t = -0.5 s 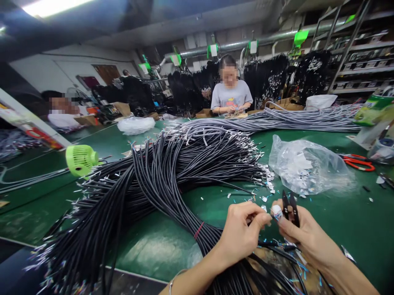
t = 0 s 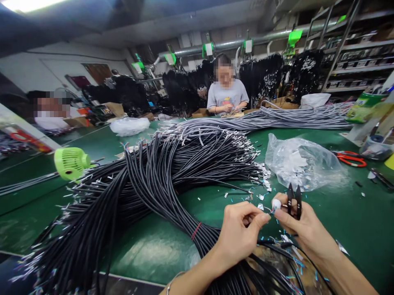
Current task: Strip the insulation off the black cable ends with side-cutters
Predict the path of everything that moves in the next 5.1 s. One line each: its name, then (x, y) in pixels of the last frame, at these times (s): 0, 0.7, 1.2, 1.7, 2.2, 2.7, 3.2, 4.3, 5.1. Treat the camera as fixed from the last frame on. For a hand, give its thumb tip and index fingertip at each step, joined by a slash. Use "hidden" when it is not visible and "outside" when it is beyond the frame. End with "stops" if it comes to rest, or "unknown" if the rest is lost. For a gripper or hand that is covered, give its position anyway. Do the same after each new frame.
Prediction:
black side-cutters: (294, 205) (301, 210) (300, 216) (297, 235) (305, 217) (306, 222) (309, 226) (302, 221) (312, 217)
left hand: (268, 213)/(268, 226) (264, 204)/(270, 217) (268, 208)/(269, 227) (265, 205)/(267, 223) (265, 204)/(266, 220) (267, 213)/(266, 220) (267, 213)/(262, 223) (267, 211)/(265, 223) (270, 218)/(270, 228)
right hand: (272, 211)/(274, 212) (277, 204)/(277, 203) (275, 210)/(274, 214) (279, 218)/(277, 214) (278, 210)/(278, 201) (278, 214)/(278, 202) (279, 214)/(278, 202) (279, 213)/(277, 200) (280, 215)/(278, 196)

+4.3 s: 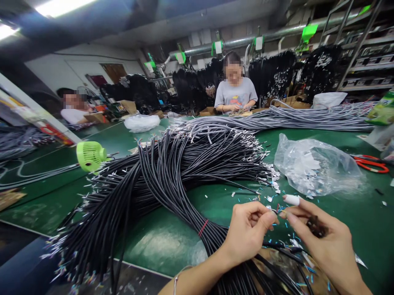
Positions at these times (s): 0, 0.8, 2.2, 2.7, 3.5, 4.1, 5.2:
black side-cutters: (316, 226) (327, 223) (311, 237) (324, 232) (314, 236) (318, 236) (305, 230)
black cable: hidden hidden (267, 223) (266, 215) (268, 219) (266, 216) (254, 214)
left hand: (278, 213)/(275, 226) (280, 221)/(281, 231) (280, 222)/(277, 229) (275, 210)/(277, 232) (279, 219)/(282, 235) (280, 217)/(275, 224) (272, 215)/(265, 220)
right hand: (290, 216)/(288, 203) (291, 218)/(289, 199) (290, 218)/(288, 209) (291, 215)/(292, 199) (291, 217)/(287, 209) (291, 218)/(294, 204) (282, 219)/(271, 208)

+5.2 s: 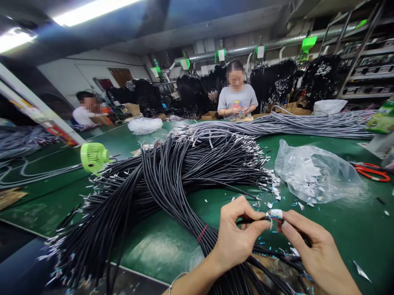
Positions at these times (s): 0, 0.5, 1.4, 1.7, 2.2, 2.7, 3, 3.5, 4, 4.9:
black side-cutters: (305, 238) (305, 238) (304, 239) (307, 238) (307, 237) (313, 238) (314, 235) (308, 225) (335, 214) (314, 215)
black cable: (254, 220) (253, 220) (264, 219) (266, 218) (258, 217) (261, 228) (260, 229) (261, 221) stops
left hand: (272, 221)/(264, 226) (269, 220)/(264, 226) (259, 225)/(267, 223) (264, 222)/(267, 218) (267, 211)/(270, 238) (275, 226)/(274, 236) (272, 223)/(271, 233) (278, 225)/(278, 227) (269, 215)/(272, 232) (272, 216)/(273, 229)
right hand: (282, 226)/(271, 214) (282, 226)/(270, 215) (278, 227)/(271, 222) (281, 225)/(272, 216) (281, 226)/(276, 219) (285, 227)/(285, 229) (285, 226)/(280, 227) (284, 226)/(284, 228) (307, 208)/(305, 207) (289, 214)/(288, 215)

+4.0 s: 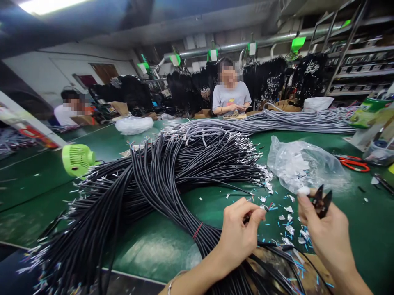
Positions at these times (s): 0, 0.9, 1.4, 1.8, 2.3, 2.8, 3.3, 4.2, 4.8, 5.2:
black side-cutters: (321, 203) (303, 205) (299, 224) (293, 228) (322, 205) (296, 229) (298, 214) (307, 220) (300, 207) (312, 214)
black cable: (252, 215) (254, 214) (257, 215) (257, 216) (246, 206) (254, 215) (257, 216) (255, 220) (259, 217) (257, 215)
left hand: (262, 209)/(265, 224) (265, 210)/(266, 221) (268, 214)/(266, 225) (266, 217)/(265, 229) (258, 206)/(259, 217) (263, 211)/(262, 221) (268, 217)/(269, 221) (268, 217)/(265, 223) (269, 216)/(271, 230) (267, 214)/(269, 224)
right hand: (297, 199)/(295, 199) (280, 206)/(280, 207) (278, 217)/(280, 218) (292, 221)/(277, 216) (300, 203)/(298, 201) (282, 216)/(275, 214) (273, 215)/(279, 221) (278, 214)/(280, 219) (276, 207)/(273, 206) (279, 211)/(277, 203)

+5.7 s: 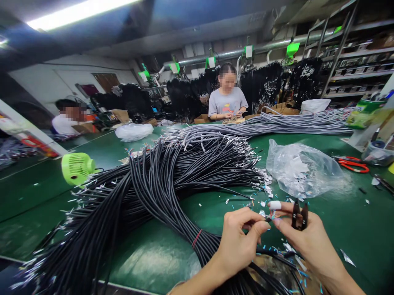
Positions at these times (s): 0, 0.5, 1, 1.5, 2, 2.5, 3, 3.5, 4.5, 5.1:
black side-cutters: (300, 217) (308, 229) (305, 228) (300, 240) (318, 219) (311, 221) (298, 228) (296, 230) (292, 228) (292, 232)
black cable: hidden hidden hidden hidden (271, 256) (258, 222) (256, 220) (256, 219) stops
left hand: (266, 221)/(270, 232) (265, 219)/(267, 230) (264, 215)/(265, 231) (261, 212)/(261, 221) (273, 253)/(273, 251) (269, 222)/(273, 220) (268, 222)/(269, 224) (273, 221)/(268, 229) (248, 216)/(257, 223) (251, 222)/(260, 220)
right hand: (272, 216)/(269, 205) (277, 218)/(276, 203) (275, 215)/(277, 198) (278, 223)/(271, 212) (296, 204)/(290, 195) (284, 211)/(287, 215) (274, 221)/(276, 225) (274, 221)/(272, 220) (275, 224)/(265, 209) (270, 226)/(258, 214)

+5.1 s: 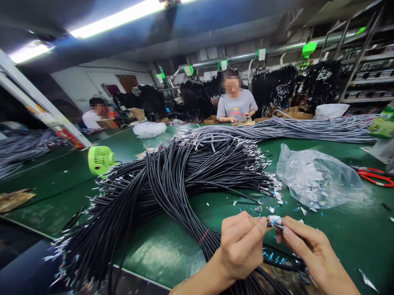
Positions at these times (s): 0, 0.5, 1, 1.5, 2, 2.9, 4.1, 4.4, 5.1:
black side-cutters: (305, 243) (305, 244) (307, 242) (312, 238) (308, 223) (335, 219) (313, 241) (314, 244) (312, 248)
black cable: (266, 221) (265, 223) (262, 222) (262, 228) (267, 227) (262, 229) (264, 226) (264, 226) (264, 232)
left hand: (262, 227)/(272, 226) (262, 227)/(271, 225) (268, 222)/(270, 222) (273, 226)/(272, 233) (275, 228)/(277, 229) (274, 226)/(278, 245) (278, 227)/(280, 239) (276, 226)/(278, 236) (276, 227)/(275, 233)
right hand: (281, 233)/(269, 220) (283, 236)/(274, 223) (286, 231)/(276, 216) (287, 229)/(286, 224) (287, 222)/(287, 226) (312, 210)/(312, 212) (289, 226)/(288, 228) (288, 231)/(289, 232) (288, 236)/(288, 236)

